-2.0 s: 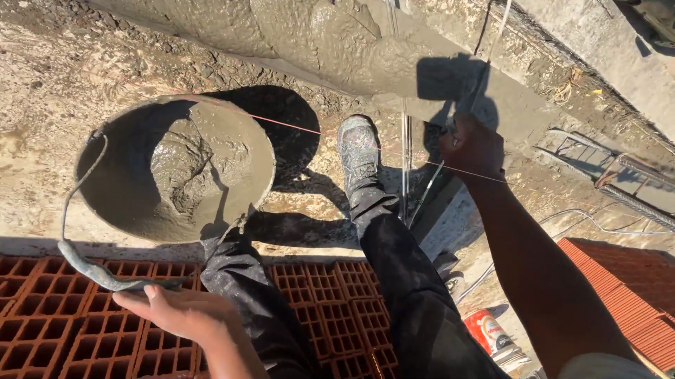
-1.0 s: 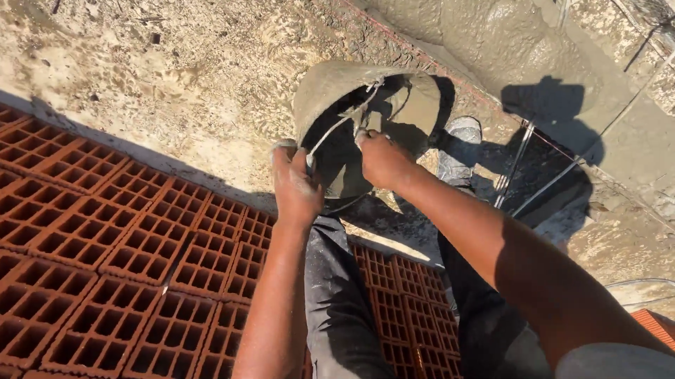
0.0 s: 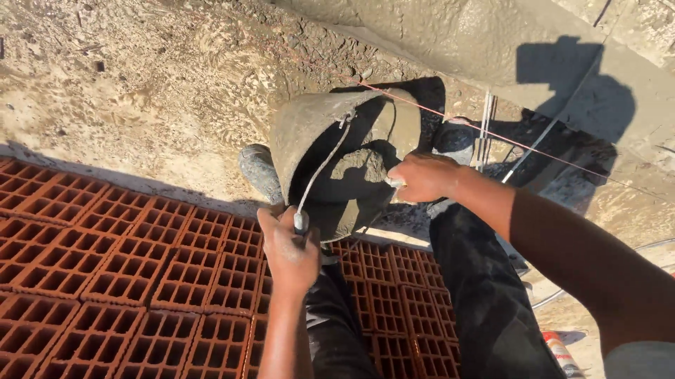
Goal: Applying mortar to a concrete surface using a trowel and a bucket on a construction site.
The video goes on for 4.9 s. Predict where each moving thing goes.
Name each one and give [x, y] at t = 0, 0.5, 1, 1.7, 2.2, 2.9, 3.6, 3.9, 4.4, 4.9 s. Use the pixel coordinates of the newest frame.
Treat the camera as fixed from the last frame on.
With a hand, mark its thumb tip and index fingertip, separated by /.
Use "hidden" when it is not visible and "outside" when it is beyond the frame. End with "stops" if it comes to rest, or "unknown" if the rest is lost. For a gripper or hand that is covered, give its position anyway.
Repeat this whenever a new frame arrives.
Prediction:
mortar-coated bucket with wire handle: [345, 161] [398, 158] [384, 158] [377, 164] [393, 154] [388, 153] [387, 145] [388, 148] stops
masonry trowel: [359, 177] [546, 114] [585, 95] [384, 159] [413, 178] [593, 110] [421, 125] [382, 162] [473, 172] [624, 133]
left hand: [311, 231]/[306, 224] [356, 234]/[350, 237] [346, 228]/[344, 228] [356, 224]/[353, 227] [351, 226]/[347, 228] [356, 221]/[324, 199] [364, 216]/[362, 218] [355, 217]/[350, 222] [349, 224]/[329, 191] [354, 222]/[332, 188]
right hand: [400, 190]/[398, 177] [573, 173]/[574, 157] [577, 163]/[585, 171] [417, 168]/[424, 170] [469, 200]/[457, 183] [603, 162]/[610, 162] [435, 148]/[443, 159] [415, 182]/[419, 174] [526, 214]/[514, 195] [637, 180]/[646, 190]

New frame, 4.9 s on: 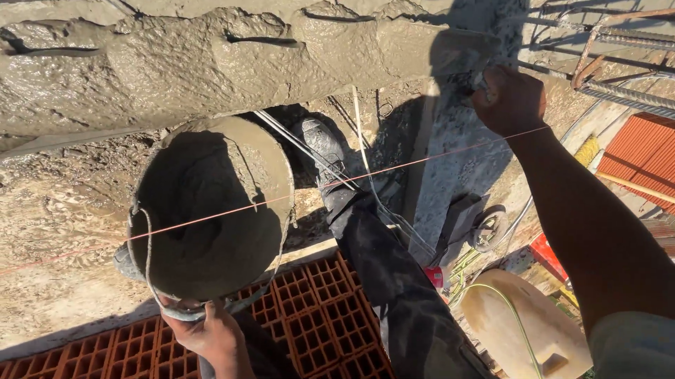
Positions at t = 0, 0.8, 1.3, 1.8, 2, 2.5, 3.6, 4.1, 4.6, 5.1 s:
mortar-coated bucket with wire handle: [212, 208] [188, 208] [204, 206] [194, 212] [197, 211] [162, 285] hidden outside outside outside
masonry trowel: [448, 53] [252, 178] [290, 203] [451, 54] [480, 59] [246, 223] outside outside outside hidden
left hand: [212, 302]/[163, 286] [215, 291]/[205, 303] [197, 306]/[171, 294] [191, 303]/[162, 296] [200, 307]/[185, 314] [152, 372]/[160, 369] outside outside outside outside
right hand: [485, 93]/[497, 99] [278, 190]/[286, 193] [353, 204]/[342, 188] [483, 102]/[494, 109] [491, 113]/[500, 122] [315, 252]/[311, 232] outside outside outside outside

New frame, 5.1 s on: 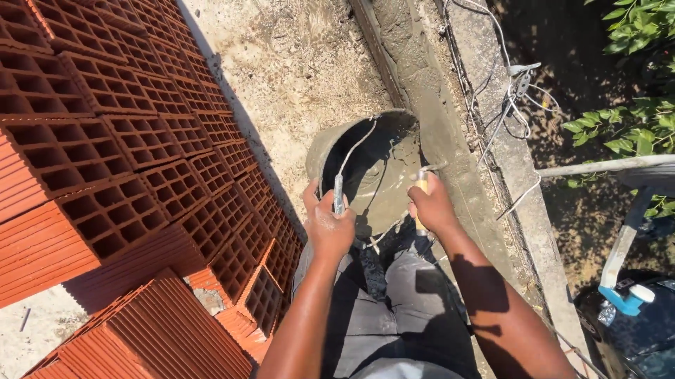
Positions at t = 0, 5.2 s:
mortar-coated bucket with wire handle: [365, 172] [293, 214]
left hand: [344, 208]/[344, 205] [354, 242]/[341, 236]

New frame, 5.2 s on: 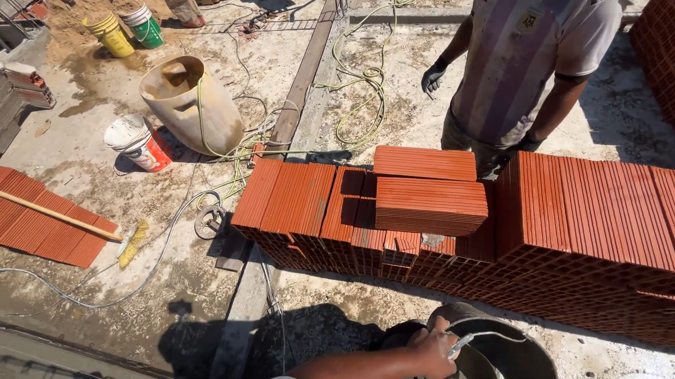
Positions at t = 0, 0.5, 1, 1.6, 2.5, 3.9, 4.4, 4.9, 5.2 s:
mortar-coated bucket with wire handle: [496, 345] [449, 341] [468, 351] [487, 378] outside outside outside outside outside
masonry trowel: hidden hidden [462, 367] outside outside outside outside outside outside
left hand: [451, 363]/[453, 355] [423, 371]/[434, 341] [428, 366]/[422, 358] [439, 372]/[442, 351] [570, 363]/[565, 358] outside unknown

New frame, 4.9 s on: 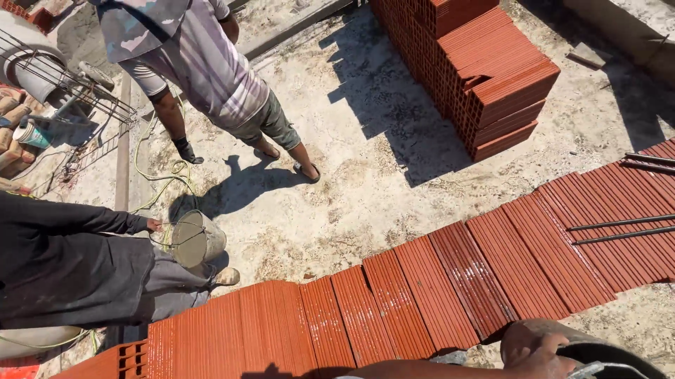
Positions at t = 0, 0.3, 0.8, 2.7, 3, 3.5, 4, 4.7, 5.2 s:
mortar-coated bucket with wire handle: [585, 353] outside outside outside outside outside outside outside outside
left hand: [590, 372]/[589, 360] outside outside outside outside outside outside outside outside
right hand: [535, 358]/[573, 357] outside outside outside outside outside outside outside outside

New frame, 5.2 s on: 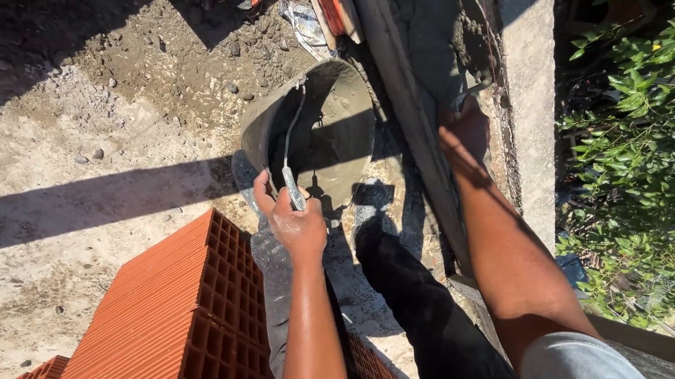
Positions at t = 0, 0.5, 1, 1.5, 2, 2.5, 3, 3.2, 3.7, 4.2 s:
mortar-coated bucket with wire handle: [309, 135] [342, 171] [358, 198] [351, 181] [347, 190] [363, 228] [388, 234] [390, 221] [389, 227] [429, 319]
masonry trowel: [472, 63] [375, 158] [337, 210] [476, 114] [463, 152] [395, 206] [374, 251] [420, 197] [484, 175] [400, 301]
left hand: [308, 201]/[306, 201] [322, 242]/[334, 239] [320, 268]/[327, 270] [333, 237]/[331, 238] [337, 249]/[338, 245] [356, 284]/[365, 282] [355, 289]/[357, 285] [360, 276]/[358, 274] [365, 269]/[365, 264] [399, 369]/[404, 371]
right hand: [450, 111]/[455, 112] [384, 167]/[390, 163] [380, 231]/[368, 218] [460, 170]/[465, 171] [448, 206]/[459, 197] [401, 212]/[407, 216] [412, 280]/[411, 279] [442, 251]/[447, 247] [464, 232]/[463, 229] [419, 324]/[422, 309]

